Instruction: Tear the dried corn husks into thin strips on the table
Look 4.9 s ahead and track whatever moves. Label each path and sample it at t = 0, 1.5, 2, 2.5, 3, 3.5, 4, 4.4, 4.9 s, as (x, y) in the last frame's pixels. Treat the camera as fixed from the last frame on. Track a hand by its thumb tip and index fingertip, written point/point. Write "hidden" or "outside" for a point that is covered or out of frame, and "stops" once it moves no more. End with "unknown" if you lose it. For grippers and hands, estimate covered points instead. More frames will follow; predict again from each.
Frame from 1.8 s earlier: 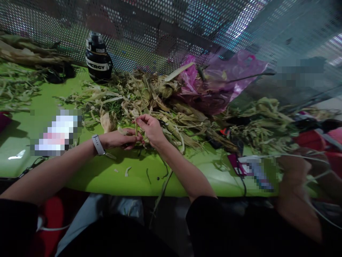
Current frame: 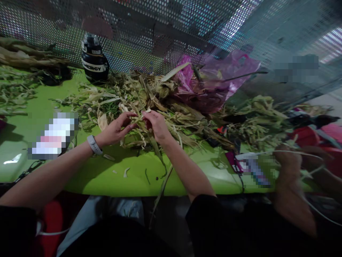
pale corn husk strips: (139, 120) (141, 134) (135, 112) (130, 111) (133, 120) (141, 123) (142, 118) (140, 121) (127, 116)
left hand: (136, 127)/(138, 119) (140, 141)/(145, 135) (112, 105)/(118, 108) (124, 114)/(125, 107) (133, 122)/(133, 121) (137, 135)/(142, 134) (137, 128)/(138, 116) (136, 126)/(133, 122) (124, 112)/(117, 106)
right hand: (140, 113)/(144, 120) (138, 115)/(141, 121) (150, 109)/(149, 111) unknown

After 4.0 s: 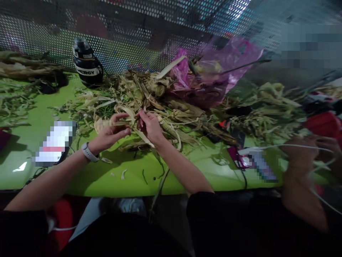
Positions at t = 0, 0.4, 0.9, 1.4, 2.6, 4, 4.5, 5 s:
pale corn husk strips: (135, 122) (133, 125) (121, 121) (122, 122) (124, 125) (127, 120) (121, 119) (124, 121)
left hand: (130, 133)/(131, 120) (130, 131)/(127, 126) (117, 118)/(111, 112) (120, 128)/(122, 118) (124, 126)/(122, 121) (121, 125)/(125, 119) (119, 120)/(116, 117) unknown
right hand: (140, 109)/(137, 118) (132, 116)/(133, 120) (121, 127)/(123, 132) (124, 124)/(126, 124) (126, 122)/(130, 126) (130, 120)/(130, 122) (124, 125)/(128, 118) (126, 125)/(126, 123)

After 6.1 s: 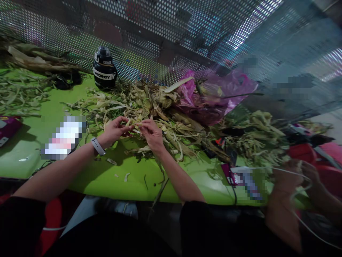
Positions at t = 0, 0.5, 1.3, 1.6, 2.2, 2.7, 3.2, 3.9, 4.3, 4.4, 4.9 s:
pale corn husk strips: (135, 126) (134, 126) (135, 129) (135, 129) (135, 128) (139, 139) (139, 138) (142, 127) (136, 125) stops
right hand: (140, 128)/(137, 126) (136, 127)/(138, 127) (137, 128)/(142, 124) (139, 128)/(143, 123) (138, 128)/(137, 127) (135, 130)/(137, 132) (138, 125)/(139, 128) (151, 116)/(150, 121) (141, 127)/(139, 131) (135, 131)/(133, 132) (134, 132)/(133, 137)

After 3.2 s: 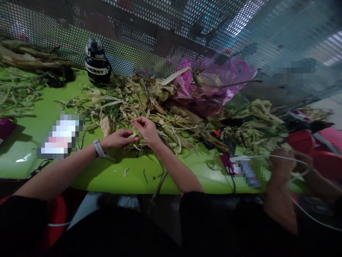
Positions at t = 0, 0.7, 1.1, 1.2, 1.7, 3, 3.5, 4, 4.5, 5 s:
pale corn husk strips: (136, 133) (138, 122) (132, 120) (130, 120) (130, 121) (130, 126) (134, 134) (136, 140) (138, 128) (137, 132)
left hand: (139, 139)/(131, 142) (135, 127)/(133, 130) (132, 122)/(131, 123) (131, 123)/(132, 121) (131, 122)/(126, 126) (131, 124)/(123, 125) (137, 133)/(124, 139) unknown
right hand: (133, 120)/(135, 123) (147, 110)/(146, 115) (137, 122)/(136, 126) (131, 126)/(130, 128) (130, 127)/(130, 132) (132, 128)/(132, 137) (144, 123)/(139, 126) (132, 132)/(132, 132) (145, 118)/(137, 121) (139, 124)/(132, 122)

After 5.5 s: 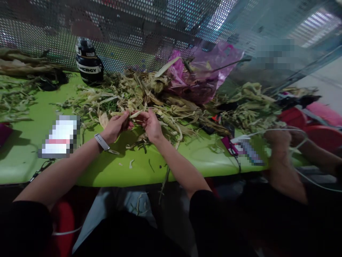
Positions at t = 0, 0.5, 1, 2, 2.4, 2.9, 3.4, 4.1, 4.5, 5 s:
pale corn husk strips: (134, 116) (138, 120) (131, 117) (127, 116) (135, 119) (134, 120) (136, 121) (136, 117) stops
left hand: (131, 113)/(134, 119) (137, 119)/(131, 122) (133, 116)/(135, 116) (128, 111)/(127, 106) (136, 122)/(131, 124) (135, 124)/(131, 127) (138, 125)/(128, 131) (136, 118)/(128, 127) (132, 116)/(134, 120) (137, 120)/(133, 124)
right hand: (147, 107)/(135, 112) (143, 111)/(138, 110) (129, 121)/(130, 128) (127, 126)/(130, 131) (143, 112)/(137, 114) (134, 119)/(132, 118) (137, 116)/(133, 118) (138, 114)/(133, 117) (141, 111)/(135, 111) (142, 111)/(135, 111)

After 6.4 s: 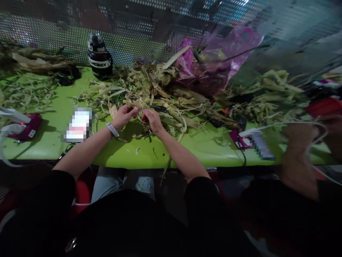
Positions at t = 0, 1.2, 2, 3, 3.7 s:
left hand: (140, 109)/(139, 111) (136, 111)/(135, 107) (140, 112)/(139, 108) (134, 104)/(135, 103) (135, 106)/(134, 108)
right hand: (143, 108)/(143, 119) (146, 110)/(143, 106) (142, 108)/(145, 111) (141, 109)/(141, 113) (141, 110)/(140, 112)

